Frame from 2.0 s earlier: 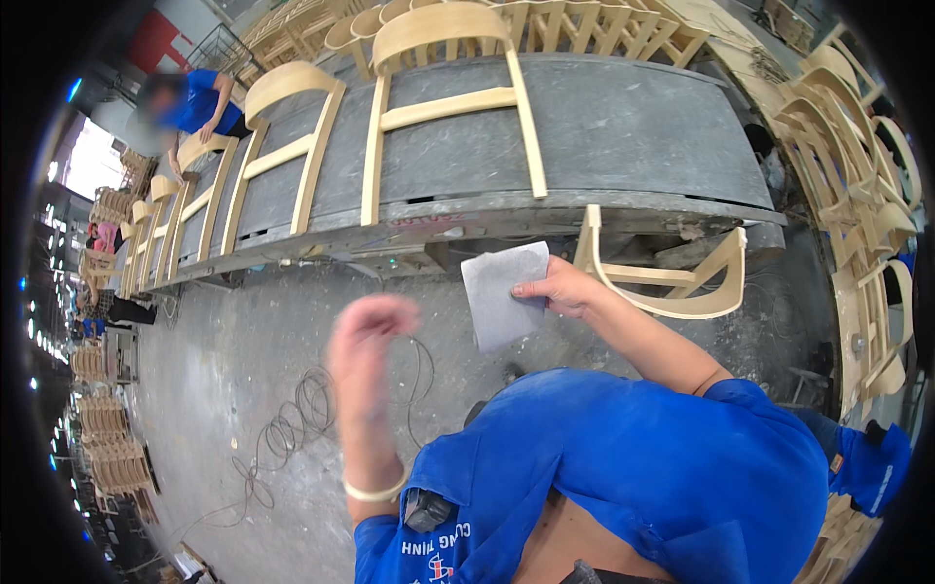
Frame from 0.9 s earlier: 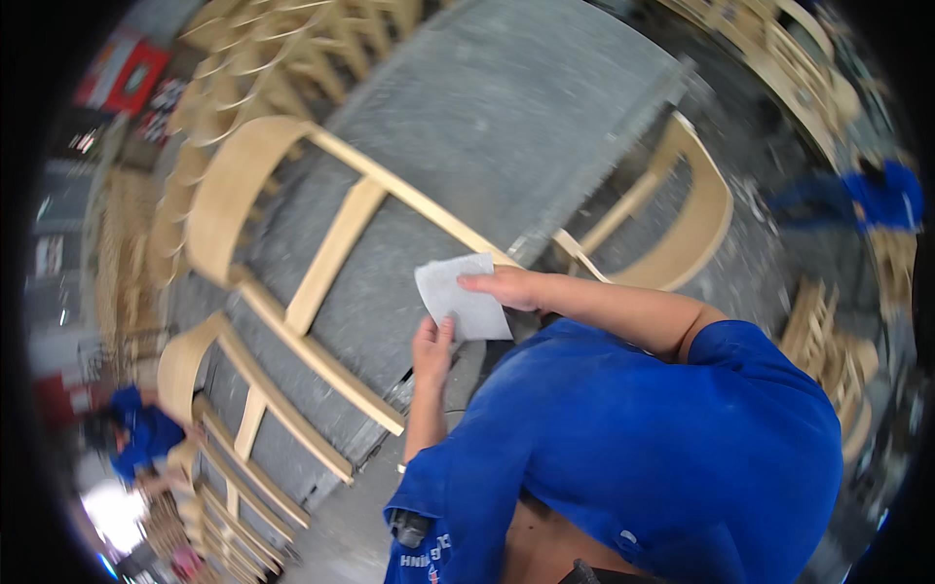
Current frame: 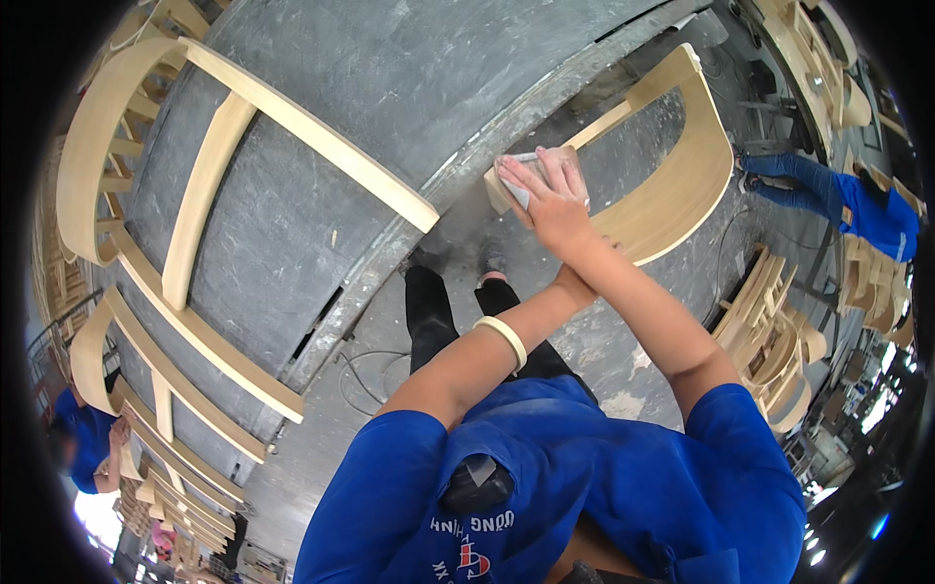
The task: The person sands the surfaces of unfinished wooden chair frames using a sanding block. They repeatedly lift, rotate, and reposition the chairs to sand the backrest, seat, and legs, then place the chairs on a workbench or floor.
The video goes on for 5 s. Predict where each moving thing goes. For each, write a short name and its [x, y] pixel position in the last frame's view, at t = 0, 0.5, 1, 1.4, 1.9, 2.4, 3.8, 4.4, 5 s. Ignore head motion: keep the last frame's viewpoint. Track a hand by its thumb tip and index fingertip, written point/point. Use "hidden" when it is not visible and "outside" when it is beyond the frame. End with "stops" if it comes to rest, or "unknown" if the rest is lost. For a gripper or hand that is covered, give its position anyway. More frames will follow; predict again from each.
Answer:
folded sandpaper sheet: [541, 178] [552, 208] [546, 210] [537, 203] [525, 191] [532, 203] [571, 267] [536, 273] [545, 275]
wooden chair back frame: [202, 197] [202, 197] [202, 197] [202, 197] [202, 197] [202, 197] [202, 197] [202, 197] [120, 247]
left hand: [613, 272]/[618, 243] [621, 282]/[627, 255] [618, 284]/[621, 255] [614, 282]/[620, 253] [611, 285]/[618, 254] [612, 288]/[617, 257] [365, 266]/[348, 244] [125, 167]/[143, 151] unknown
right hand: [527, 201]/[510, 173] [524, 233]/[513, 201] [511, 235]/[500, 200] [508, 231]/[496, 199] [497, 235]/[486, 200] [506, 240]/[492, 203] [559, 286]/[548, 246] [524, 297]/[513, 249] [534, 298]/[528, 253]

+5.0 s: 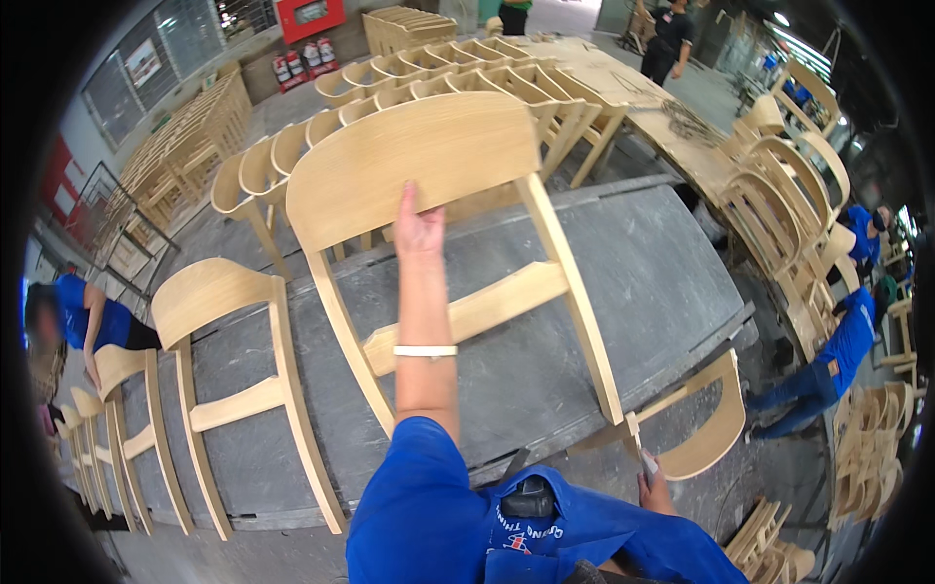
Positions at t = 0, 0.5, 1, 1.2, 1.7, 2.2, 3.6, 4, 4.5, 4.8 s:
folded sandpaper sheet: [649, 464] [722, 378] [877, 287] [889, 320] [840, 413] [639, 92] [779, 245] [774, 205] [781, 177] [766, 163]
wooden chair back frame: [467, 314] [574, 434] [703, 571] outside outside outside outside outside outside outside
left hand: [402, 182]/[407, 173] [349, 150]/[377, 84] [392, 319]/[439, 199] [494, 385]/[510, 332] unknown
right hand: [639, 477]/[643, 452] [709, 387]/[717, 357] [854, 285]/[904, 245] unknown

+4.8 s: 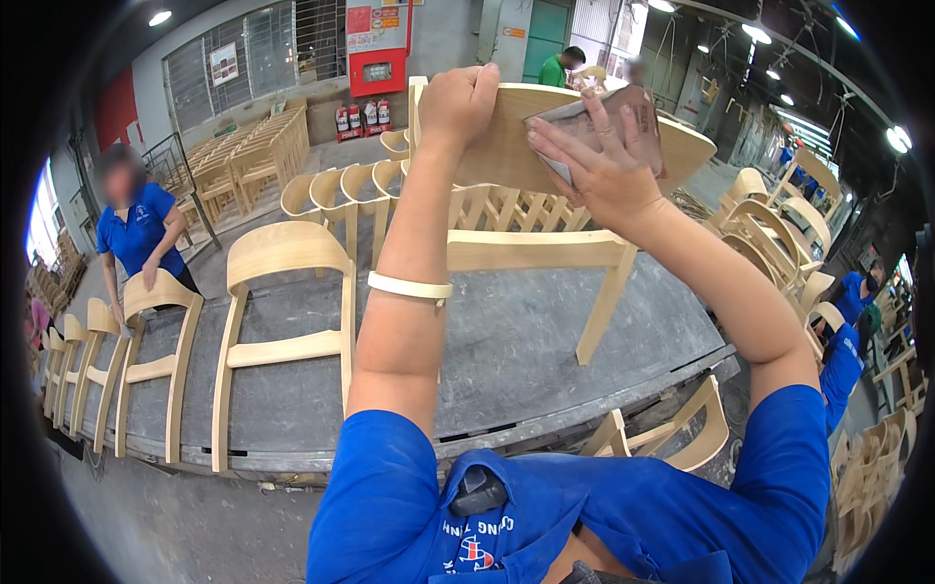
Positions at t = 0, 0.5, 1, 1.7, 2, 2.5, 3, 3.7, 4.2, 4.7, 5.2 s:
folded sandpaper sheet: [599, 131] [616, 137] [594, 130] [614, 134] [611, 131] [670, 152] [616, 128] [671, 305] [591, 115] [648, 131] [713, 185]
wooden chair back frame: [530, 250] [532, 249] [537, 248] [544, 245] [545, 242] [547, 242] [566, 247] [552, 238] [565, 240] [571, 241] [576, 243]
left hand: [493, 66]/[488, 93] [497, 65]/[493, 92] [505, 68]/[500, 94] [511, 67]/[505, 96] [514, 68]/[508, 96] [518, 67]/[510, 96] [529, 73]/[506, 92] [488, 77]/[492, 71] [495, 74]/[511, 91] [536, 79]/[533, 105] [551, 98]/[550, 108]
right hand: [565, 175]/[542, 135] [564, 175]/[540, 139] [563, 176]/[541, 136] [576, 178]/[554, 138] [578, 179]/[558, 138] [626, 182]/[610, 149] [570, 173]/[550, 134] [660, 314]/[666, 286] [564, 157]/[539, 125] [598, 159]/[580, 126] [680, 200]/[673, 170]

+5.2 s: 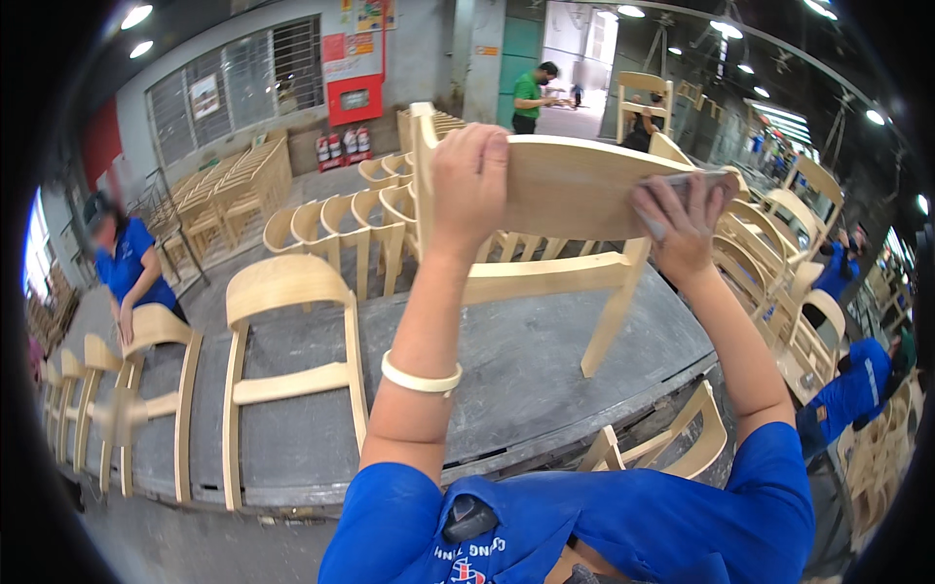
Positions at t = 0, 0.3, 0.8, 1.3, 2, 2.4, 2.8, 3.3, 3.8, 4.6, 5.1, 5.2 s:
folded sandpaper sheet: [684, 197] [733, 263] [674, 311] [660, 308] [658, 336] [655, 363] [650, 365] [618, 400] [548, 414] [568, 376] [600, 280] [608, 262]
wooden chair back frame: [538, 277] [558, 272] [554, 273] [518, 291] [552, 299] [555, 316] [603, 325] [533, 294] [508, 325] [445, 285] [402, 331] [405, 342]
left hand: [500, 131]/[503, 139] [475, 120]/[474, 126] [367, 100]/[389, 121] [291, 138]/[272, 126] [259, 161]/[241, 154] [217, 180]/[209, 164] [297, 74]/[282, 48] [372, 10]/[348, 17] [499, 103]/[419, 65] [305, 174]/[328, 176] [222, 272]/[248, 256] [201, 302]/[221, 277]
right hand: [650, 216]/[640, 186] [719, 263]/[735, 242] [665, 309]/[670, 298] [653, 309]/[650, 289] [645, 341]/[659, 308] [642, 370]/[662, 332] [629, 374]/[658, 331] [614, 394]/[591, 380] [534, 420]/[520, 391] [578, 362]/[562, 365] [613, 267]/[594, 270] [616, 253]/[592, 253]

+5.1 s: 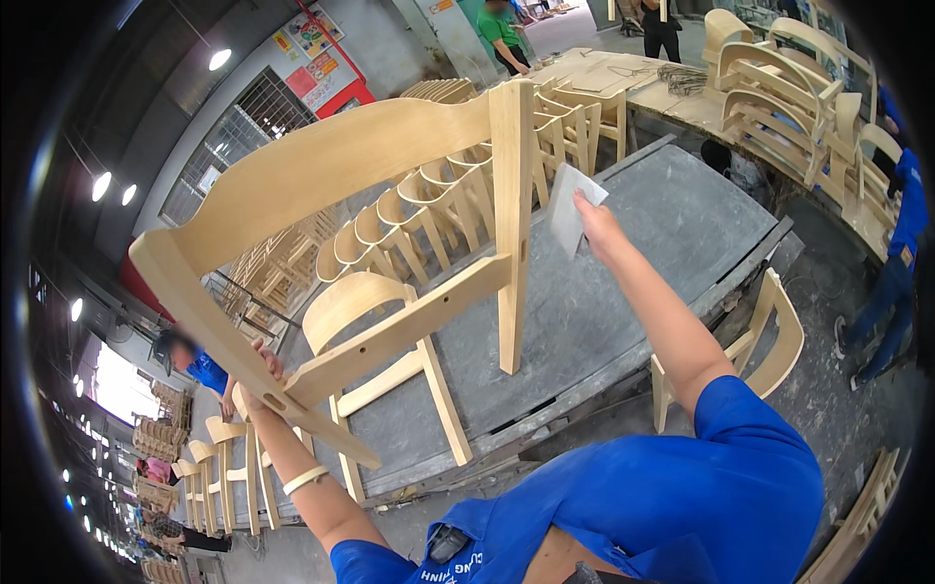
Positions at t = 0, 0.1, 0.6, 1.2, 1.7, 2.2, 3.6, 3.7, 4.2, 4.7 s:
folded sandpaper sheet: [573, 206] [566, 186] [596, 189] hidden hidden hidden hidden hidden [656, 87] [328, 251]
wooden chair back frame: [397, 331] [400, 341] [412, 360] [484, 311] [508, 299] [492, 328] [510, 331] [510, 326] [455, 318] [449, 326]
left hand: [243, 355]/[258, 333] [234, 381]/[246, 357] [243, 435]/[248, 406] [305, 414]/[318, 352] [318, 376]/[345, 323] [299, 443]/[300, 358] [276, 347]/[333, 315] [244, 343]/[325, 306] [309, 220]/[351, 209] [262, 249]/[291, 181]
right hand: [576, 188]/[566, 196] [565, 174]/[550, 181] [583, 184]/[561, 174] [712, 179]/[688, 161] [717, 195]/[695, 178] [761, 236]/[734, 204] [726, 139]/[708, 115] [714, 128]/[697, 106] [625, 96]/[611, 84] [359, 248]/[293, 241]

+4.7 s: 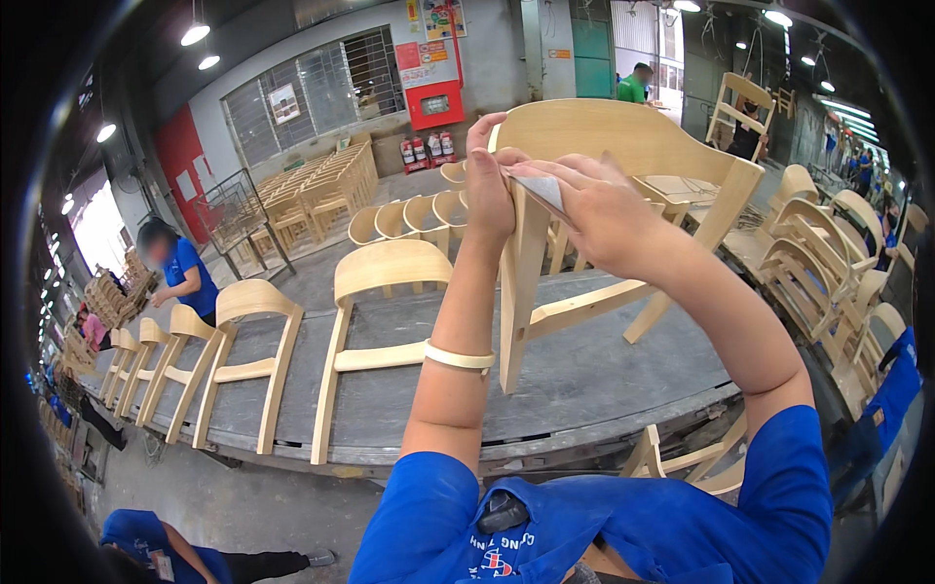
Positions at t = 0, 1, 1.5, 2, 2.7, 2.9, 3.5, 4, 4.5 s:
folded sandpaper sheet: [545, 190] [581, 174] [591, 187] [633, 203] [581, 181] [577, 181] [602, 178] [598, 204] [612, 215]
wooden chair back frame: [587, 305] [569, 303] [562, 301] [586, 293] [610, 299] [605, 306] [661, 287] [649, 284] [654, 281]
left hand: [472, 149]/[502, 119] [504, 131]/[525, 112] [504, 131]/[526, 110] [502, 134]/[528, 114] [492, 131]/[516, 112] [486, 129]/[508, 113] [480, 127]/[501, 114] [507, 134]/[510, 118] [546, 145]/[552, 125]
right hand: [571, 203]/[520, 161] [574, 211]/[544, 157] [577, 210]/[542, 158] [617, 224]/[591, 158] [568, 214]/[557, 164] [559, 208]/[555, 157] [524, 228]/[534, 163] [536, 229]/[532, 170] [562, 241]/[564, 191]

